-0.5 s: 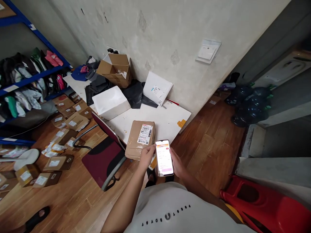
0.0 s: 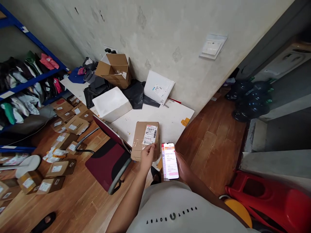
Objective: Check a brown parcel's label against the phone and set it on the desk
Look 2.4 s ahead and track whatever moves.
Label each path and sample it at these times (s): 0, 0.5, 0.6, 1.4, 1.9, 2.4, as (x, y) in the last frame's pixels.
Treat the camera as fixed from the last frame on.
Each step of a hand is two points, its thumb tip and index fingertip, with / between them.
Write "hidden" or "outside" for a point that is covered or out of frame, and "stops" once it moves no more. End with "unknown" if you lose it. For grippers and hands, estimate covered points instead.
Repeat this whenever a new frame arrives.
smartphone: (170, 161) (166, 158) (165, 157) (165, 155) (160, 153) (154, 152)
left hand: (154, 145)/(157, 144) (151, 142)/(148, 134) (151, 142)/(148, 134) (152, 142)/(149, 135) (151, 142)/(151, 136) (154, 177)/(146, 150)

